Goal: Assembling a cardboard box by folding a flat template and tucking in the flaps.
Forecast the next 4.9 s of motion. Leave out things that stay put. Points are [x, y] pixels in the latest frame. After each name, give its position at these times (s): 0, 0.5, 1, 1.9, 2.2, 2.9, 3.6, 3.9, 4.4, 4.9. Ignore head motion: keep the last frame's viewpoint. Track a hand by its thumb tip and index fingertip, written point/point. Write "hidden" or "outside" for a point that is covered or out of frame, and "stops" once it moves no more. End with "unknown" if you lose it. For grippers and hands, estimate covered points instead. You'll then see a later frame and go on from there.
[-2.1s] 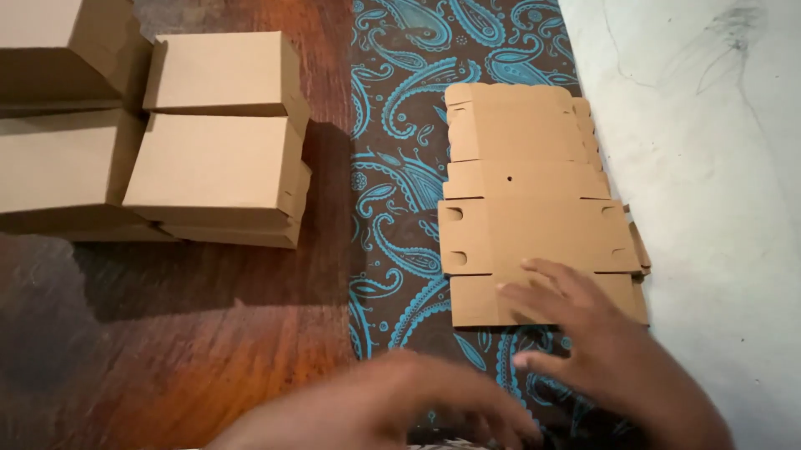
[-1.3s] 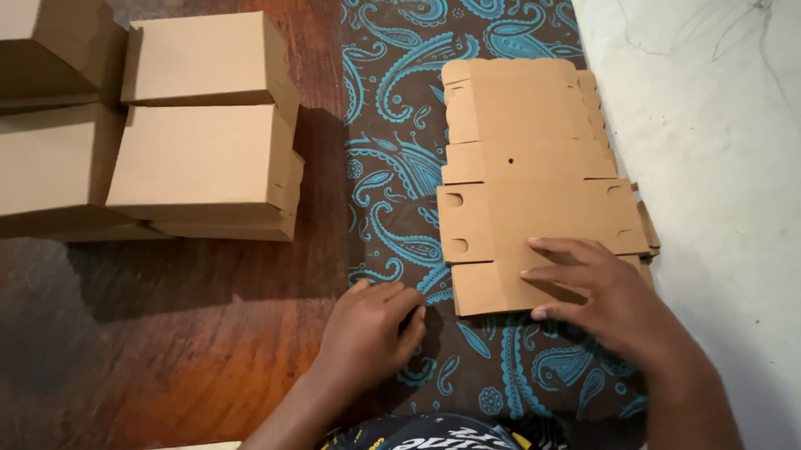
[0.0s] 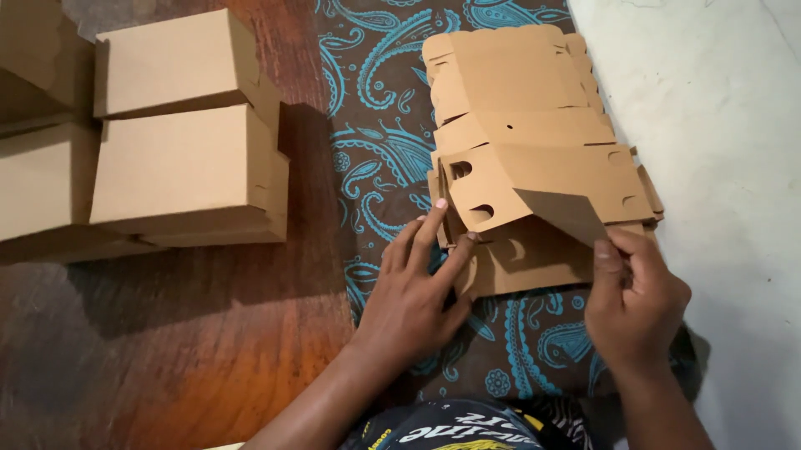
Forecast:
brown cardboard box template: [532, 144] [686, 136] [669, 116] [413, 182] [405, 185] [425, 198] [419, 209] [436, 205] [434, 205] [422, 205]
left hand: [467, 290]/[471, 238] [475, 293]/[464, 241] [459, 290]/[448, 253] [383, 310]/[402, 302] [380, 307]/[397, 305] [384, 317]/[398, 314] [403, 329]/[419, 319] [397, 304]/[403, 274] [390, 296]/[390, 289] [380, 321]/[366, 287]
right hand: [606, 244]/[606, 240] outside/[719, 252] [800, 230]/outside [498, 311]/[539, 245] [481, 321]/[478, 271] [491, 326]/[480, 311] [491, 337]/[462, 282] [477, 304]/[485, 271] [468, 336]/[465, 277] [494, 333]/[482, 330]

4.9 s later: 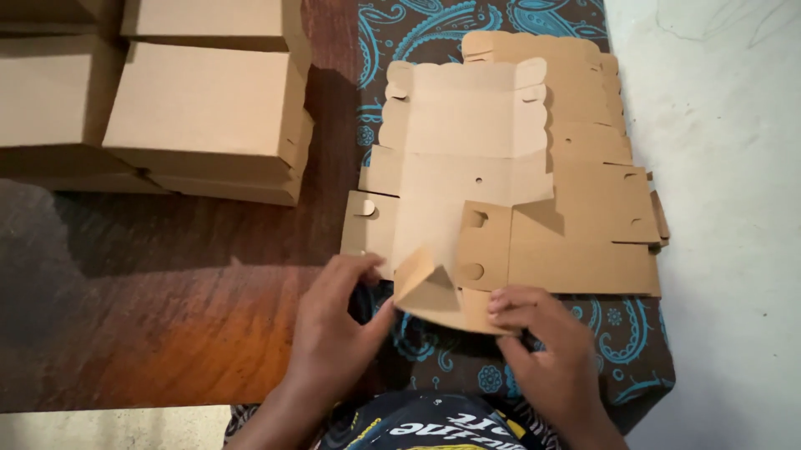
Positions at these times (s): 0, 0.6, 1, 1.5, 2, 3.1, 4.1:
left hand: [391, 301]/[383, 264] [385, 283]/[378, 258] [365, 277]/[360, 250] [355, 273]/[347, 240] [360, 276]/[345, 240] [435, 316]/[441, 289] [422, 322]/[421, 326]
right hand: [503, 329]/[493, 324] [492, 332]/[482, 331] [494, 320]/[492, 328] [497, 320]/[496, 322] [492, 326]/[480, 308] [471, 342]/[440, 314] [471, 333]/[468, 320]

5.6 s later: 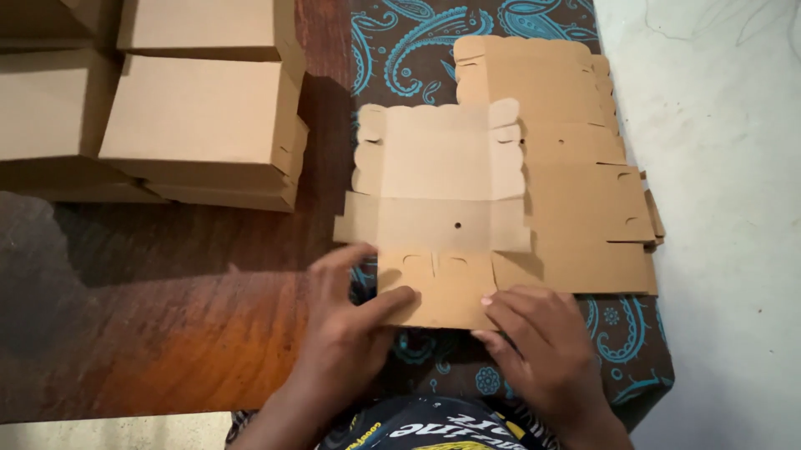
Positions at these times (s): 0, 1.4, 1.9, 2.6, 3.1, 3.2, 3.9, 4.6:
brown cardboard box template: [436, 219] [453, 214] [454, 219] [456, 221] [454, 223] [454, 222] [452, 259] [451, 261]
left hand: [392, 302]/[410, 297] [415, 282]/[415, 278] [410, 263]/[398, 252] [417, 264]/[413, 226] [414, 238]/[410, 203] [412, 237]/[408, 199] [415, 258]/[415, 237] [424, 258]/[402, 185]
right hand: [475, 333]/[485, 306] [492, 291]/[494, 292] [494, 278]/[504, 256] [495, 271]/[490, 237] [497, 256]/[506, 213] [501, 253]/[510, 213] [490, 254]/[491, 253] [491, 262]/[520, 197]

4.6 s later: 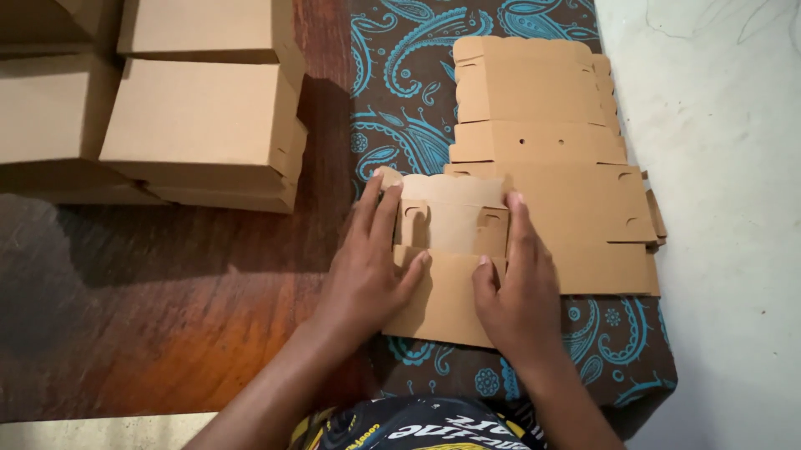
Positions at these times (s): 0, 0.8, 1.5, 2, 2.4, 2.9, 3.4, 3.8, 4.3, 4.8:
brown cardboard box template: [448, 260] [449, 260] [450, 271] [450, 273] [449, 277] [450, 280] [460, 266] stops
left hand: [422, 257]/[399, 184] [427, 257]/[418, 209] [424, 259]/[422, 217] [425, 256]/[420, 229] [426, 261]/[430, 247] [456, 293]/[432, 264] [468, 336]/[478, 324] [458, 338]/[476, 318] [435, 287]/[445, 240] [457, 303]/[444, 234]
right hand: [489, 261]/[517, 196] [504, 212]/[506, 175] [507, 218]/[489, 203] [493, 248]/[483, 230] [478, 236]/[468, 231] [458, 240]/[448, 214] [487, 267]/[484, 257] [461, 277]/[457, 273] [463, 269]/[455, 257] [454, 270]/[467, 217]

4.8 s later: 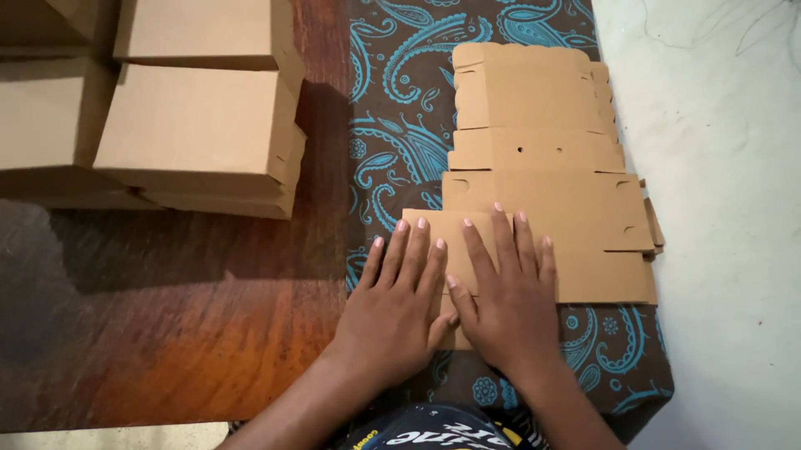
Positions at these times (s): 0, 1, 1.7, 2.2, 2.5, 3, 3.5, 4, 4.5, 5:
brown cardboard box template: [453, 275] [450, 277] [452, 276] [453, 277] [453, 277] [459, 279] [456, 280] [460, 281] [463, 273] [475, 251]
left hand: [455, 312]/[442, 243] [453, 313]/[442, 243] [454, 313]/[442, 245] [450, 316]/[442, 245] [453, 313]/[441, 246] [453, 318]/[442, 247] [455, 315]/[447, 247] [458, 309]/[443, 259] [462, 294]/[462, 249] [487, 204]/[491, 186]
right hand: [453, 279]/[465, 225] [455, 277]/[465, 229] [454, 277]/[467, 229] [454, 279]/[466, 230] [453, 280]/[466, 229] [449, 297]/[458, 235] [456, 307]/[457, 240] [457, 358]/[464, 313] [497, 332]/[461, 309] [515, 289]/[499, 266]

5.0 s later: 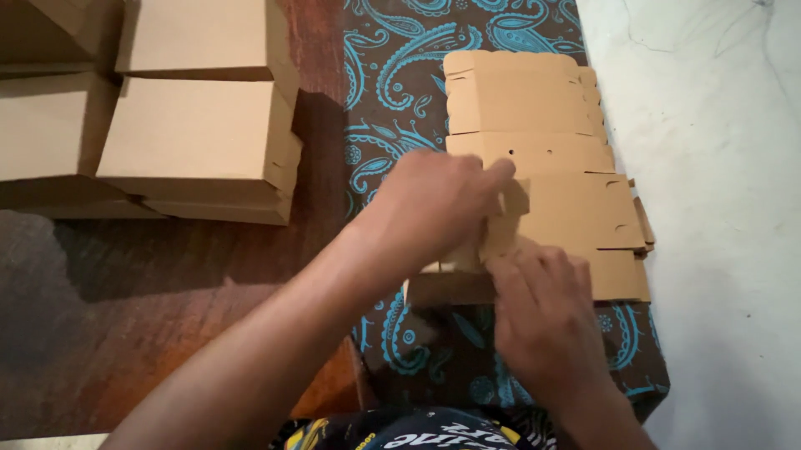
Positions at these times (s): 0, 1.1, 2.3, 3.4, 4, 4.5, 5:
brown cardboard box template: [466, 250] [451, 271] [453, 272] [442, 265] [444, 265] [452, 271] [451, 270]
left hand: [477, 204]/[480, 187] [471, 230]/[473, 207] [457, 276]/[446, 222] [451, 331]/[454, 323] [430, 318]/[431, 312] [443, 306]/[443, 247] [445, 307]/[444, 245]
right hand: [505, 286]/[489, 264] [454, 270]/[464, 250] [480, 228]/[473, 210] [466, 252]/[484, 273] [456, 291]/[452, 280] [491, 280]/[481, 245] [503, 253]/[513, 279]

